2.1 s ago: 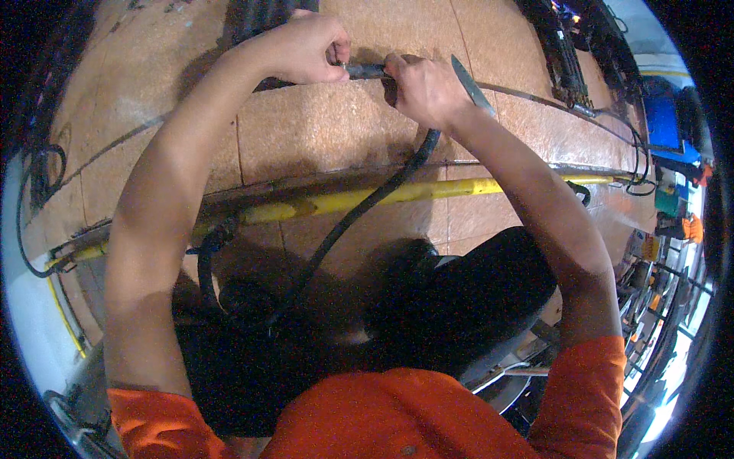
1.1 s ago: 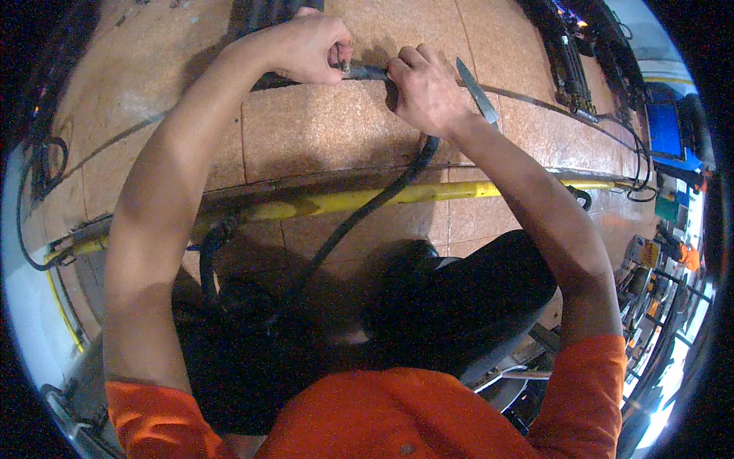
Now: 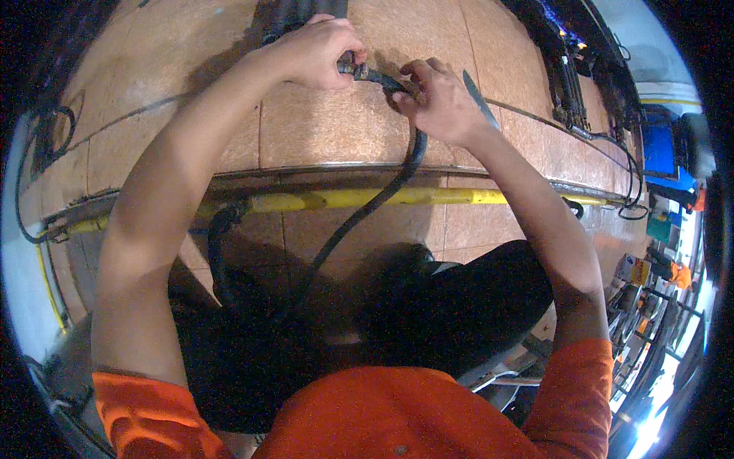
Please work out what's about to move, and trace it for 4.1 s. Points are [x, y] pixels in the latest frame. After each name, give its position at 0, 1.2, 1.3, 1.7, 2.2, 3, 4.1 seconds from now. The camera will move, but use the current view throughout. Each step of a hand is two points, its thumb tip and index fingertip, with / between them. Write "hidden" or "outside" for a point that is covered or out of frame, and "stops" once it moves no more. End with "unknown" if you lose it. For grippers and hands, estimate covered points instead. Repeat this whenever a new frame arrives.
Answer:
black rubber gas hose: [384, 195] [384, 192] [387, 191] [380, 197] [388, 191] [388, 191] [400, 169]
steel kitchen knife: [485, 107] [485, 107] [485, 107] [485, 107] [485, 107] [550, 34] [410, 24]
black cast-iron gas burner: [303, 16] [305, 33] [307, 33] [303, 28] [306, 9] [307, 8] [299, 37]
left hand: [342, 77]/[352, 60] [263, 25]/[267, 45] [266, 26]/[269, 45] [247, 20]/[250, 34] [348, 78]/[351, 58] [349, 79]/[349, 62] [351, 90]/[344, 79]
right hand: [401, 94]/[410, 72] [390, 89]/[395, 79] [390, 88]/[397, 79] [379, 80]/[389, 76] [490, 112]/[507, 105] [586, 59]/[558, 29] [437, 17]/[418, 16]

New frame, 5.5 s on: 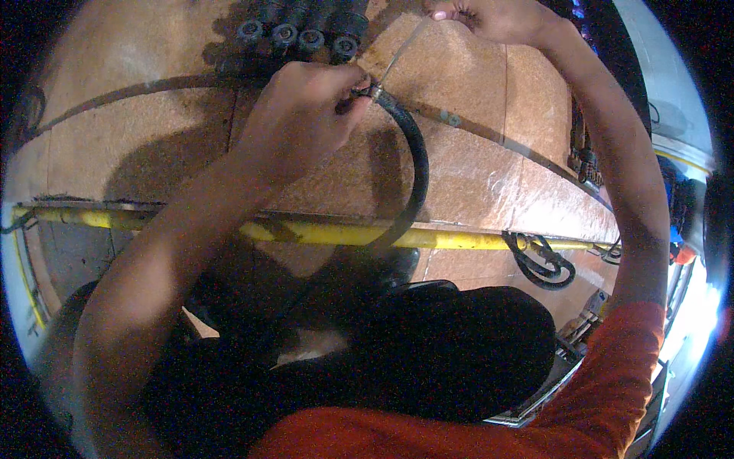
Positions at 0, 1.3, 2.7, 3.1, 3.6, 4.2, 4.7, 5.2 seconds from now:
steel kitchen knife: [424, 23] [458, 39] [460, 63] [460, 61] [464, 50] [413, 33] [425, 10] [453, 27]
right hand: [457, 20]/[432, 15] [452, 41]/[471, 35] [478, 82]/[448, 42] [477, 79]/[445, 42] [499, 69]/[463, 43] [467, 15]/[490, 2] [400, 11]/outside [426, 21]/[442, 26]

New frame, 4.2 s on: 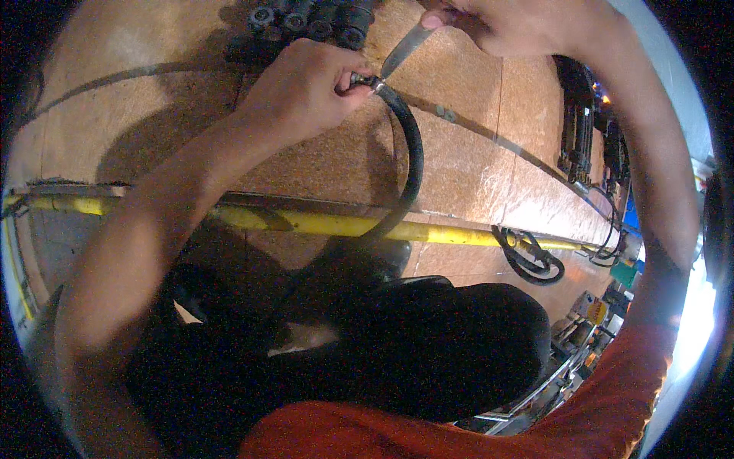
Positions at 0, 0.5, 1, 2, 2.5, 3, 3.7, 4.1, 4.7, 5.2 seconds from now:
black rubber gas hose: [400, 210] [403, 212] [400, 216] [386, 225] [388, 222] [383, 225] [390, 220] [394, 214] stops
steel kitchen knife: [424, 29] [434, 9] [459, 27] [498, 162] [491, 151] [492, 116] [477, 76] [478, 59] [473, 59] [478, 56]
black cast-iron gas burner: [313, 15] [320, 14] [322, 15] [278, 16] [289, 13] [289, 10] [293, 5] outside stops
left hand: [362, 94]/[369, 71] [371, 95]/[375, 78] [369, 94]/[371, 79] [370, 93]/[383, 70] [369, 90]/[380, 74] [368, 94]/[374, 72] [365, 93]/[371, 66] [360, 90]/[365, 68] [353, 87]/[358, 70] [353, 87]/[353, 71]
right hand: [476, 16]/[498, 6] [410, 8]/outside [433, 20]/[447, 26] [504, 177]/[501, 173] [500, 167]/[501, 166] [506, 132]/[510, 134] [498, 81]/[499, 78] [490, 54]/[507, 63] [479, 49]/[506, 64] [477, 39]/[521, 66]

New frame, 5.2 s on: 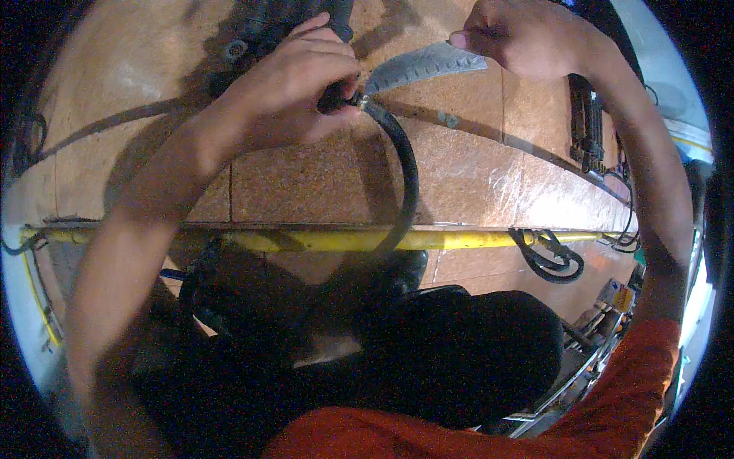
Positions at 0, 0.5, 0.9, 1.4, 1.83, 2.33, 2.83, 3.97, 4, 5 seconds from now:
steel kitchen knife: [464, 56] [457, 82] [450, 123] [447, 110] [457, 113] [458, 119] [448, 145] [474, 162] [473, 169] [494, 212]
black cast-iron gas burner: [273, 25] [270, 25] [262, 31] [269, 27] [275, 22] [268, 25] [263, 27] [279, 27] [278, 27] [310, 47]
left hand: [343, 107]/[340, 92] [355, 108]/[344, 89] [362, 101]/[335, 80] [355, 104]/[339, 63] [354, 106]/[352, 53] [345, 99]/[347, 59] [347, 94]/[340, 63] [350, 109]/[360, 83] [347, 108]/[360, 83] [233, 9]/[234, 49]
right hand: [459, 39]/[511, 60] [471, 75]/[481, 74] [465, 118]/[479, 127] [456, 103]/[470, 113] [460, 110]/[472, 116] [464, 115]/[485, 122] [457, 133]/[488, 148] [493, 177]/[496, 156] [490, 179]/[494, 159] [399, 117]/[410, 109]

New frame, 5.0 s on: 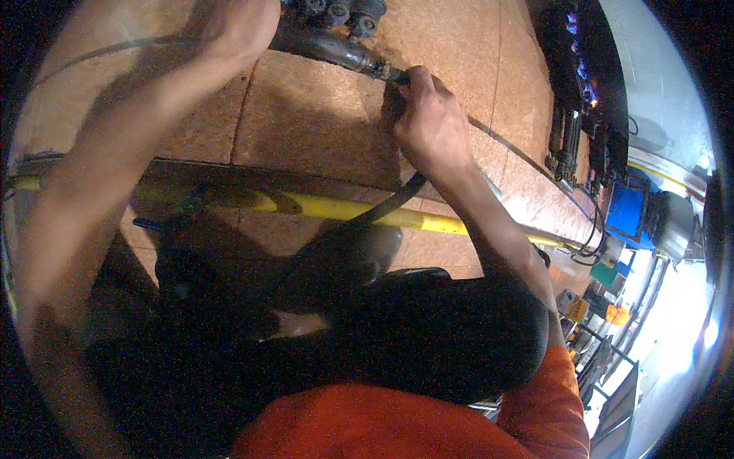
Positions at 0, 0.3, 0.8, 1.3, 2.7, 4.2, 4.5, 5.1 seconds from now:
steel kitchen knife: [494, 189] [494, 189] [494, 189] [494, 189] [495, 51] [466, 21] [463, 26] [486, 88]
black cast-iron gas burner: [329, 14] [313, 0] [306, 1] outside outside [303, 6] [302, 7] [311, 5]
left hand: outside/[252, 2] outside outside outside outside outside outside outside
right hand: [399, 93]/[409, 88] [375, 74]/[388, 86] [369, 84]/[383, 79] [374, 79]/[386, 60] [512, 64]/[505, 51] [487, 23]/[474, 15] [486, 33]/[474, 25] [510, 118]/[501, 101]

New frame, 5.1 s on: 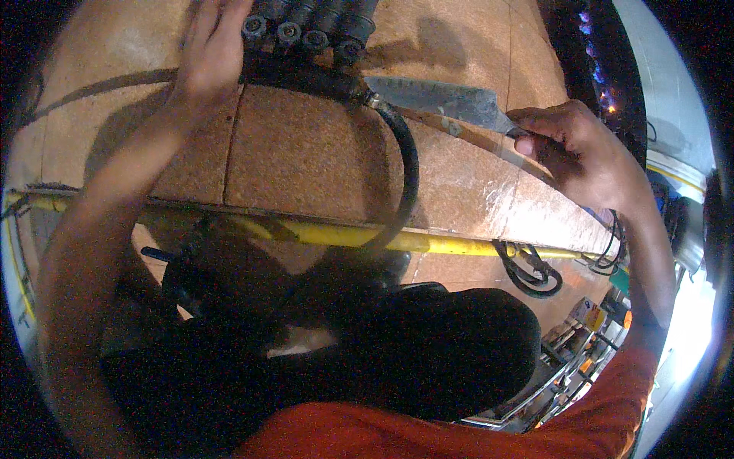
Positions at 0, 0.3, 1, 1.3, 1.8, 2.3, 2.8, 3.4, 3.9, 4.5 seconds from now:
black rubber gas hose: [392, 229] [392, 229] [392, 229] [392, 229] [392, 229] [390, 229] [396, 242] [303, 355] [218, 386] [225, 376]
steel kitchen knife: [493, 115] [486, 107] [465, 155] [477, 169] [477, 161] [511, 181] stops
black cast-iron gas burner: [306, 25] [299, 23] [312, 19] [317, 14] [323, 12] [328, 10] [322, 17] [312, 19] stops
right hand: [521, 147]/[514, 126] [530, 132]/[526, 126] [475, 181]/[479, 184] [479, 194]/[481, 180] [483, 197]/[492, 185] [402, 118]/[412, 101] [451, 144]/[439, 139] unknown

